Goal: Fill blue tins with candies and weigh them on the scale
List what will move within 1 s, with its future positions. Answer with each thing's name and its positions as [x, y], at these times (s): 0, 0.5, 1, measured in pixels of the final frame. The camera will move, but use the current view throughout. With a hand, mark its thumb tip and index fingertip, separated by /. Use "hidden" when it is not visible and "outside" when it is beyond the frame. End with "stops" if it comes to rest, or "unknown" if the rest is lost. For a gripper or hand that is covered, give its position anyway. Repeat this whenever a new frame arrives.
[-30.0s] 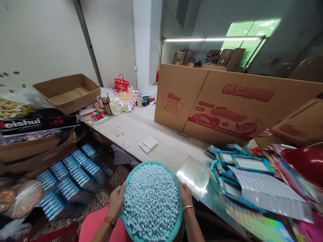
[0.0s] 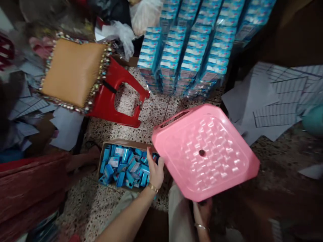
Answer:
pink plastic stool: [204, 152] [211, 153] [211, 153]
shallow brown cardboard box: [129, 166] [134, 166] [136, 169]
left hand: [158, 159]/[148, 150] [97, 173]/[94, 172] [104, 160]/[103, 160]

